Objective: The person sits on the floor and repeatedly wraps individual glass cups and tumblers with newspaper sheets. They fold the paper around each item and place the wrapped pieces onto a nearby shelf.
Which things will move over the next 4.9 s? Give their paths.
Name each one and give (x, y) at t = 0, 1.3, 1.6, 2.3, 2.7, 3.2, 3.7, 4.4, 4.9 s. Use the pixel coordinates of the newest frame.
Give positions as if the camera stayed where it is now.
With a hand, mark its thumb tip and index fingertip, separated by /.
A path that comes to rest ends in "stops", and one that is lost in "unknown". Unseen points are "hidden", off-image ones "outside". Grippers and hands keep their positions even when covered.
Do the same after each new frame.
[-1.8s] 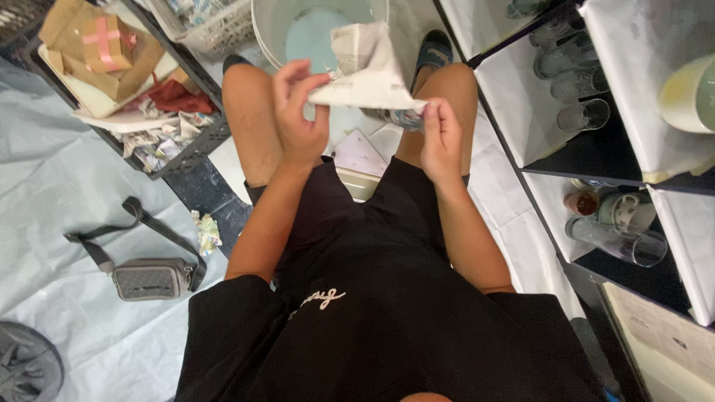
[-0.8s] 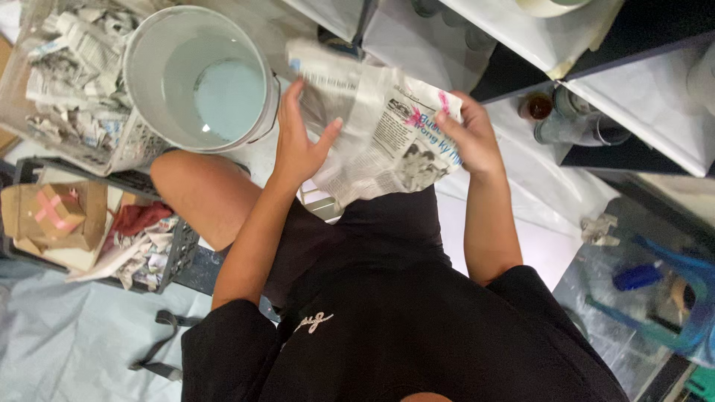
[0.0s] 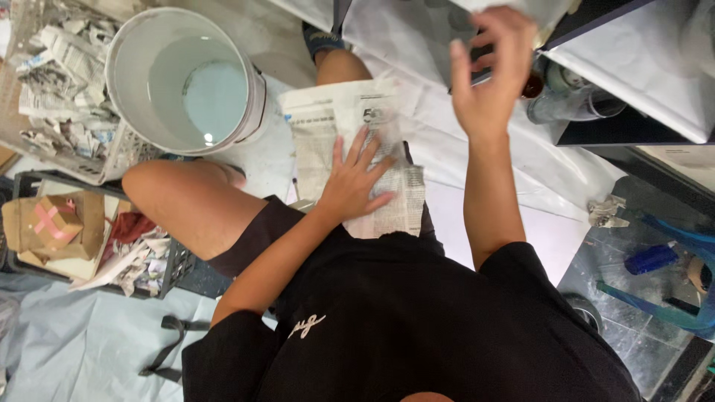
newspaper sheet with pink marks: (352, 156) (333, 177) (328, 167) (358, 164) (373, 157) (375, 184) (362, 188) (349, 184) (347, 168)
pale green ceramic cup: hidden (352, 143) (354, 155) (347, 164) (345, 161) (368, 176) (346, 173) hidden hidden
left hand: (395, 195)/(393, 158) (303, 128)/(276, 104) (297, 129)/(294, 128) (344, 175)/(333, 159) (337, 153)/(334, 144) (349, 163)/(347, 159) (343, 153)/(345, 134) (339, 148)/(344, 134) (325, 198)/(337, 182)
right hand: (454, 45)/(476, 18) (368, 175)/(370, 164) (371, 185)/(376, 172) (366, 194)/(367, 180) (391, 94)/(386, 90) (394, 185)/(381, 170) (387, 187)/(401, 137) (366, 199)/(358, 173) (372, 188)/(377, 169)

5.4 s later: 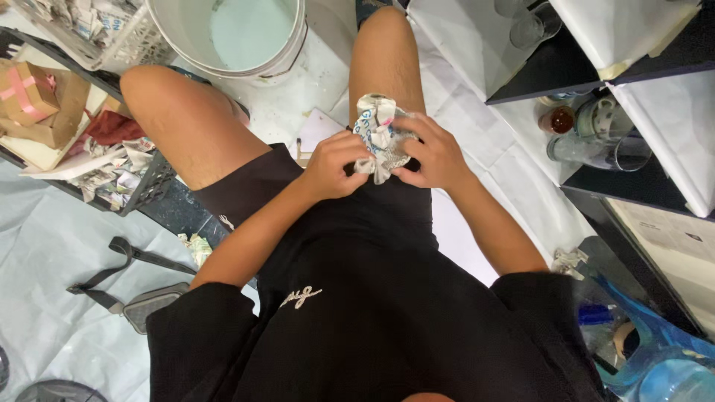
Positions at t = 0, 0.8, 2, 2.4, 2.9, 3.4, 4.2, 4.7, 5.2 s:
newspaper sheet with pink marks: (380, 136) (377, 125) (377, 140) (372, 139) (360, 135) (285, 97) outside outside outside
left hand: (368, 170)/(371, 158) (355, 167)/(359, 146) (373, 178)/(376, 120) (377, 173)/(372, 122) (358, 172)/(348, 151) (289, 143)/(277, 124) outside (327, 23)/outside (247, 47)/(245, 21)
right hand: (395, 168)/(403, 151) (376, 169)/(372, 164) (372, 171)/(391, 146) (369, 165)/(395, 116) (361, 165)/(377, 120) (305, 122)/(289, 68) outside outside outside

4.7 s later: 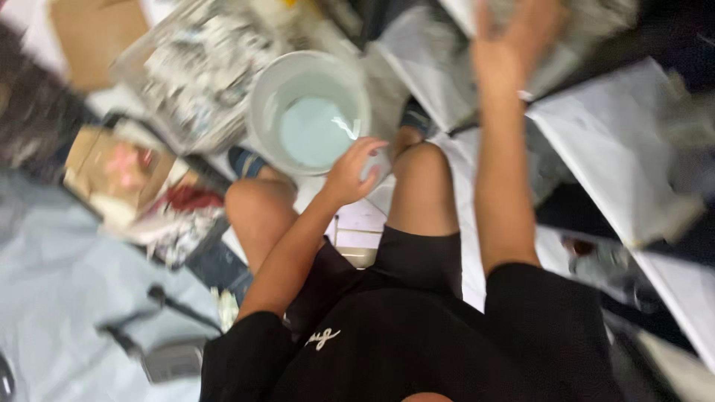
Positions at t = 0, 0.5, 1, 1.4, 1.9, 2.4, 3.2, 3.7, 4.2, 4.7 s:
newspaper sheet with blue headline: hidden hidden hidden hidden hidden (213, 163) (265, 190) (324, 201) (344, 166) (334, 161)
left hand: (375, 168)/(384, 141) (311, 186)/(314, 171) (177, 164)/(177, 157) (178, 100)/(167, 89) (148, 115)/(146, 117) (191, 173)/(178, 151) (229, 169)/(228, 156) (297, 163)/(293, 152) (350, 198)/(328, 148) (290, 171)/(296, 151)
right hand: (485, 1)/outside (343, 112)/(332, 102) (222, 165)/(203, 152) (207, 156)/(190, 133) (218, 152)/(205, 132) (251, 183)/(235, 155) (350, 172)/(330, 164) (330, 201)/(325, 174) (353, 179)/(355, 168) (357, 165)/(357, 157)

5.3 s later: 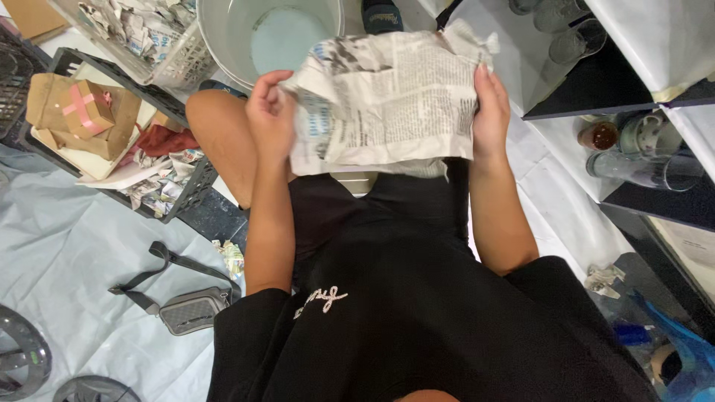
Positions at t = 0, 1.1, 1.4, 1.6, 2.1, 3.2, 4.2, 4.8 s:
newspaper sheet with blue headline: (385, 103) (399, 112) (434, 124) (427, 124) (404, 135) (401, 184) (397, 135) (393, 132)
left hand: (297, 93)/(284, 69) (405, 156)/(406, 138) (420, 160)/(428, 150) (384, 100)/(385, 92) (356, 65)/(336, 44) (356, 166)/(362, 151) (321, 66)/(325, 48) (423, 187)/(443, 147)
right hand: (483, 70)/(462, 64) (421, 182)/(437, 147) (449, 151)/(451, 131) (481, 154)/(472, 133) (460, 187)/(457, 171) (484, 165)/(472, 143) (480, 123)/(485, 117) (512, 80)/(513, 67)

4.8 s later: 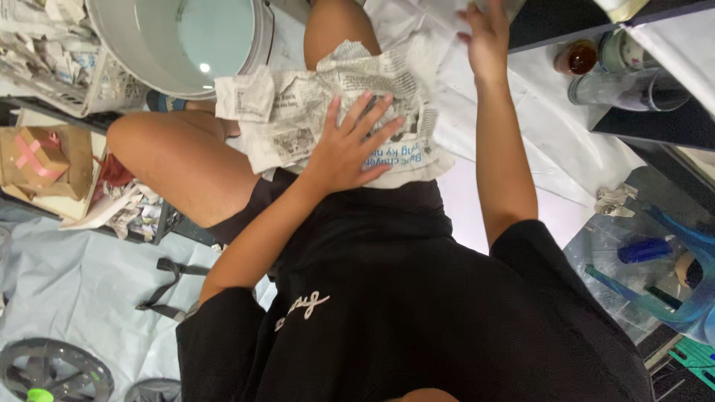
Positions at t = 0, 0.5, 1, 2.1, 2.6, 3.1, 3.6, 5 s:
newspaper sheet with blue headline: (341, 117) (335, 113) (345, 112) (323, 119) (365, 123) (395, 106) (349, 122) (333, 147)
small clear glass tumbler: hidden hidden (452, 60) (365, 128) (362, 124) (355, 131) hidden hidden
left hand: (390, 168)/(399, 121) (395, 168)/(404, 127) (402, 168)/(416, 140) (285, 107)/(280, 87) (365, 156)/(368, 116) (359, 140)/(362, 111) (361, 182)/(362, 153) (310, 167)/(322, 146)
right hand: (474, 10)/outside outside (453, 83)/(474, 71) (380, 138)/(359, 132) (405, 126)/(400, 115) (440, 63)/(439, 43) (358, 188)/(355, 128) (372, 179)/(349, 142)

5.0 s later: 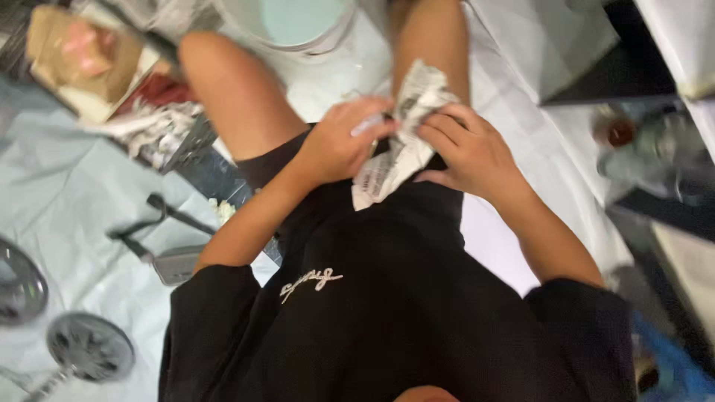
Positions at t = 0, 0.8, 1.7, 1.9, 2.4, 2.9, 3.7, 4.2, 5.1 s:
newspaper sheet with blue headline: (402, 134) (400, 113) (403, 115) (392, 115) (408, 69) outside outside outside outside
left hand: (372, 146)/(398, 128) (385, 144)/(387, 140) (389, 148)/(387, 108) (369, 163)/(377, 125) (361, 122)/(352, 79) (372, 62)/(379, 27) (370, 55)/(360, 22) (307, 48)/(308, 34) (177, 31)/(173, 13)
right hand: (423, 177)/(420, 135) (407, 132)/(403, 116) (413, 140)/(407, 123) (413, 138)/(402, 123) (415, 101)/(411, 85) outside outside outside (199, 39)/(183, 22)

